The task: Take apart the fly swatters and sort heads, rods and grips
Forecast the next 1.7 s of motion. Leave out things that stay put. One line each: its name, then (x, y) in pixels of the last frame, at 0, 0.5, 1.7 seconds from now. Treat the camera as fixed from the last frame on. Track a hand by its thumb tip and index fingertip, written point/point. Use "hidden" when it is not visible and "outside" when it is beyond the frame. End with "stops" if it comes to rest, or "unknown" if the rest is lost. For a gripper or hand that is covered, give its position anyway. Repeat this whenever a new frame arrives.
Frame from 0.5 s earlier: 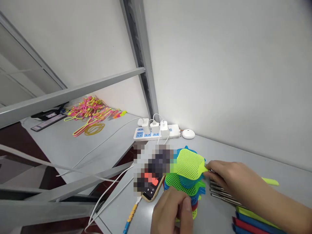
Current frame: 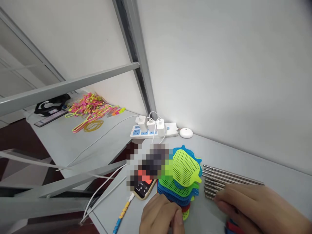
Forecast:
lime green swatter grip: (262, 208) (252, 233) (163, 141)
right hand: (223, 208)/(225, 218) outside (178, 140)/(171, 143)

